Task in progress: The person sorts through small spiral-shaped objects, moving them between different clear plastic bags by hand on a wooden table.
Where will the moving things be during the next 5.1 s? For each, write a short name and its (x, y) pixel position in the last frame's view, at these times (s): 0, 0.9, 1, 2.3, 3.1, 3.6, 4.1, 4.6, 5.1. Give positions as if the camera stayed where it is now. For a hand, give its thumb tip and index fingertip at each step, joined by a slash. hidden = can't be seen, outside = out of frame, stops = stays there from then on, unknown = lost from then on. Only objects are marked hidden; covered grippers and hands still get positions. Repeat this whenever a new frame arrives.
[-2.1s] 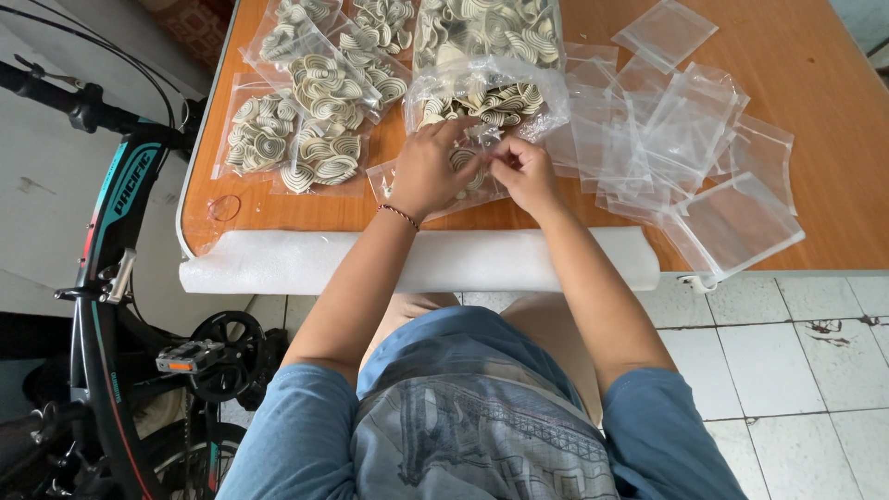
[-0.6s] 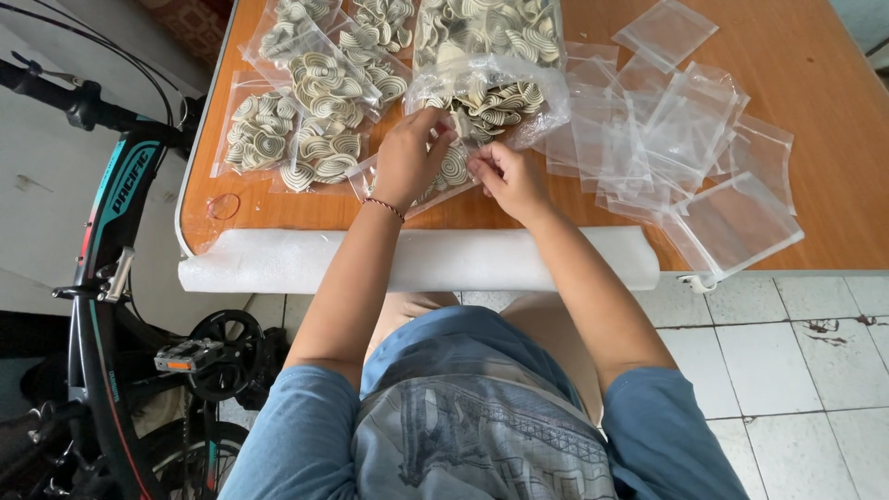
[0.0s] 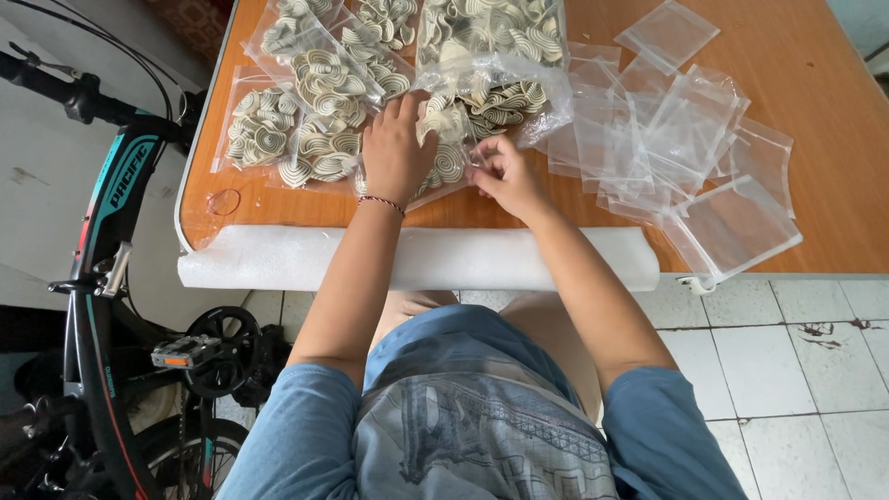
small clear zip bag of spiral crackers: (424, 164) (391, 164) stops
empty clear zip bag: hidden hidden hidden hidden (589, 79) (567, 102) (488, 160) (479, 124) (474, 136)
left hand: (430, 133)/(419, 100) (382, 114)/(370, 74) (414, 108)/(399, 72) (470, 182)/(469, 171) (482, 155)/(464, 105) (481, 146)/(467, 112) (431, 113)/(460, 104) (415, 106)/(413, 92) (412, 102)/(412, 114)
right hand: (467, 174)/(475, 157) (492, 156)/(493, 156) (505, 147)/(506, 147) (544, 153)/(590, 141) (572, 130)/(576, 116) (582, 128)/(595, 120) (525, 156)/(521, 147) (545, 136)/(530, 118) (535, 139)/(528, 133)

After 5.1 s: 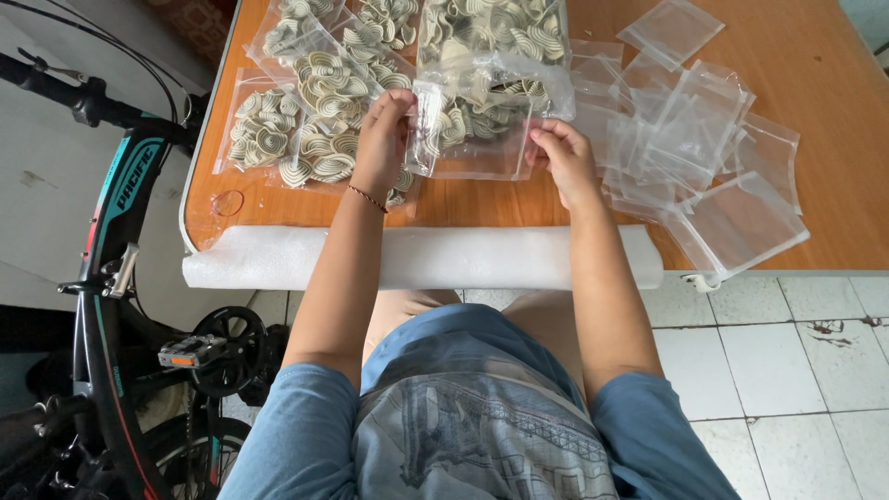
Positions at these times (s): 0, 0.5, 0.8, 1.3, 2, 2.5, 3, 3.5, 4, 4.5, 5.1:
empty clear zip bag: (472, 131) (475, 151) (479, 154) (477, 165) (471, 160) (484, 163) (473, 150) (475, 156) (473, 158) (463, 154) (458, 159)
left hand: (410, 98)/(410, 109) (432, 108)/(422, 118) (435, 105)/(442, 109) (502, 191)/(502, 186) (581, 297)/(596, 245) (507, 153)/(507, 122) (507, 156)/(506, 131) (499, 158)/(509, 129) (496, 159)/(508, 118) (482, 196)/(474, 106) (479, 196)/(484, 118)
right hand: (534, 133)/(527, 128) (535, 136)/(526, 130) (537, 137)/(529, 132) (535, 143)/(533, 134) (544, 123)/(538, 119) (532, 126)/(521, 130) (522, 134)/(518, 144) (517, 136)/(514, 140) (510, 135)/(508, 135) (507, 141)/(511, 129) (495, 155)/(502, 148)

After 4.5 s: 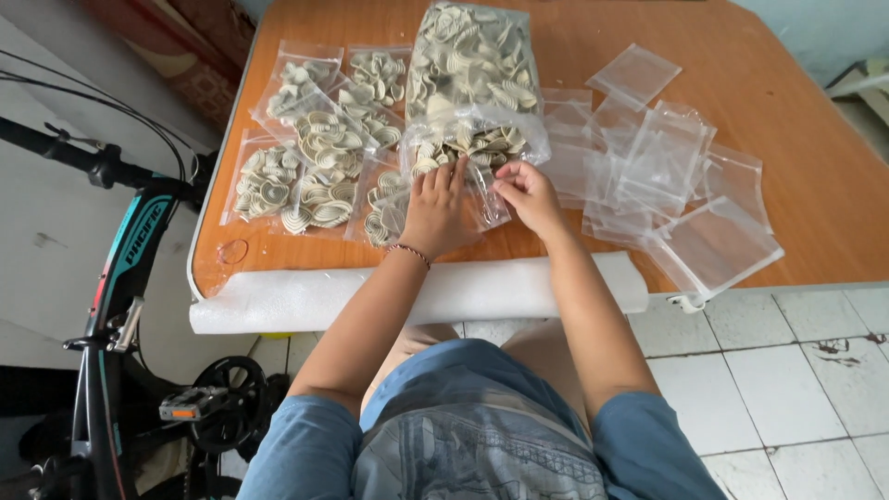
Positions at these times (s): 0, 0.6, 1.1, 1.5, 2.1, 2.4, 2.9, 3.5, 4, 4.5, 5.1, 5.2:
empty clear zip bag: (456, 201) (451, 206) (448, 202) (454, 197) (478, 166) (485, 154) (481, 150) (481, 158) (482, 158) (479, 156) stops
left hand: (476, 238)/(463, 159) (472, 238)/(473, 168) (477, 230)/(483, 165) (484, 229)/(491, 162) (445, 165)/(401, 120) (443, 164)/(438, 152) (466, 191)/(458, 169) (474, 182)/(490, 176) (480, 186)/(483, 176) (482, 190)/(484, 179) (475, 191)/(474, 187) (473, 190)/(463, 186)
right hand: (496, 188)/(498, 177) (486, 200)/(491, 194) (488, 195)/(490, 188) (495, 191)/(490, 180) (525, 167)/(527, 159) (541, 162)/(544, 158) (515, 174)/(501, 177) (488, 184)/(491, 176) (487, 183)/(494, 174) (481, 193)/(486, 176) (481, 198)/(482, 184) (485, 194)/(483, 183)

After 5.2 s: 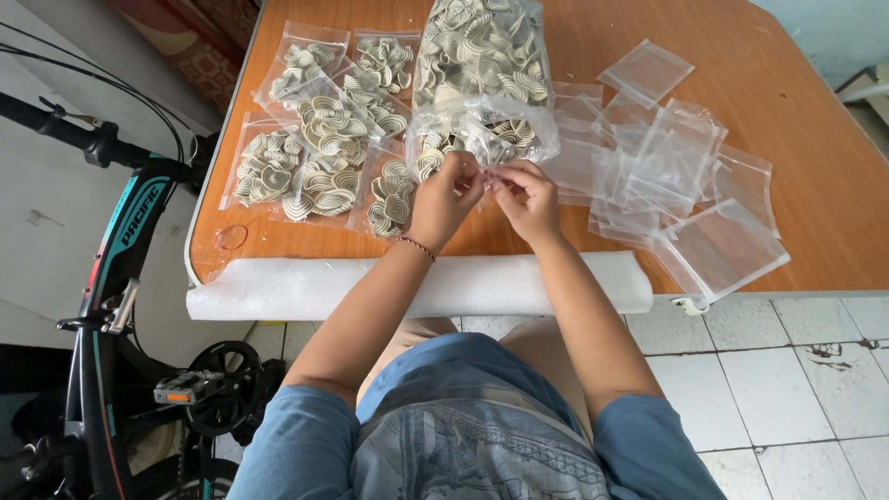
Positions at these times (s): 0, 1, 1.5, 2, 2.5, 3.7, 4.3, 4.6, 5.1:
left hand: (481, 178)/(471, 174) (433, 143)/(435, 143) (419, 139)/(421, 140) (422, 134)/(417, 144) (432, 131)/(423, 132) (436, 138)/(425, 132) (428, 136)/(424, 139) (430, 138)/(419, 150) (432, 138)/(423, 139)
right hand: (492, 182)/(491, 171) (535, 152)/(549, 154) (525, 158)/(534, 160) (519, 166)/(519, 161) (503, 174)/(518, 186) (532, 163)/(524, 149) (527, 167)/(530, 188) (572, 165)/(520, 182) (550, 167)/(527, 175)

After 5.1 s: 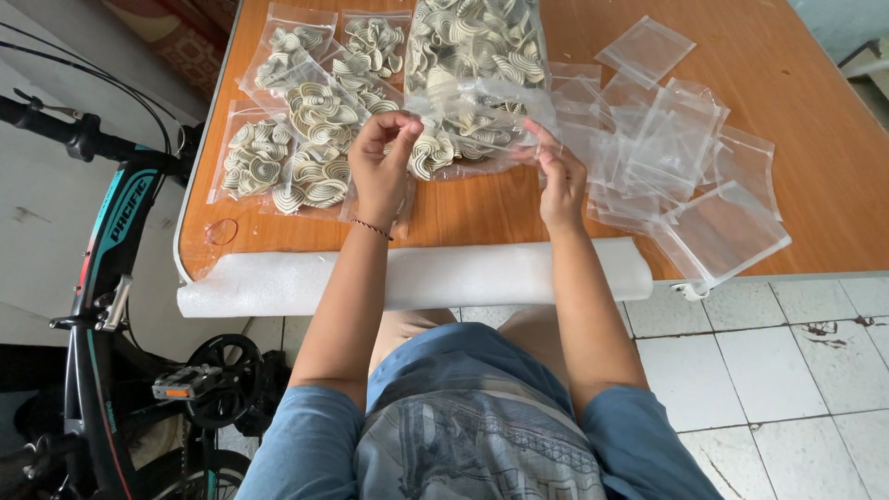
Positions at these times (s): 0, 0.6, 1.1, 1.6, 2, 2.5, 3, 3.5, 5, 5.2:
left hand: (422, 123)/(412, 124) (411, 126)/(400, 107) (421, 130)/(422, 114) (424, 131)/(426, 126) (418, 130)/(422, 123) (433, 133)/(421, 126) (406, 119)/(404, 122) stops
right hand: (545, 150)/(522, 159) (526, 168)/(514, 168) (531, 146)/(529, 132) (539, 144)/(544, 136) (534, 143)/(541, 131) (526, 151)/(530, 148) (511, 166)/(505, 161) (527, 153)/(514, 133) (520, 162)/(502, 140) (516, 163)/(506, 136)

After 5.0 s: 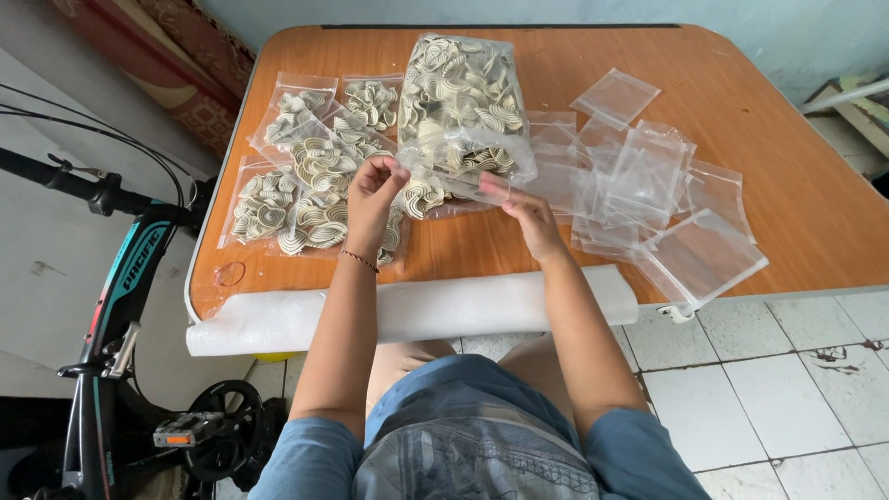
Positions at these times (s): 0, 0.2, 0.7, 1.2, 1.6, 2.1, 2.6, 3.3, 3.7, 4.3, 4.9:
left hand: (411, 172)/(399, 166) (406, 168)/(397, 165) (411, 169)/(402, 166) (398, 164)/(393, 164) (394, 163)/(393, 164) (398, 165)/(395, 164) (405, 172)/(401, 164) (406, 169)/(397, 169) (404, 168)/(400, 165) (399, 166)/(396, 174) (375, 160)/(381, 159)
right hand: (500, 200)/(484, 182) (497, 201)/(486, 178) (506, 193)/(497, 177) (496, 205)/(489, 197) (502, 198)/(481, 209) (515, 181)/(506, 172) (513, 186)/(519, 180) (495, 198)/(500, 194) (493, 197)/(494, 199) (494, 198)/(489, 195) (492, 199)/(484, 194)

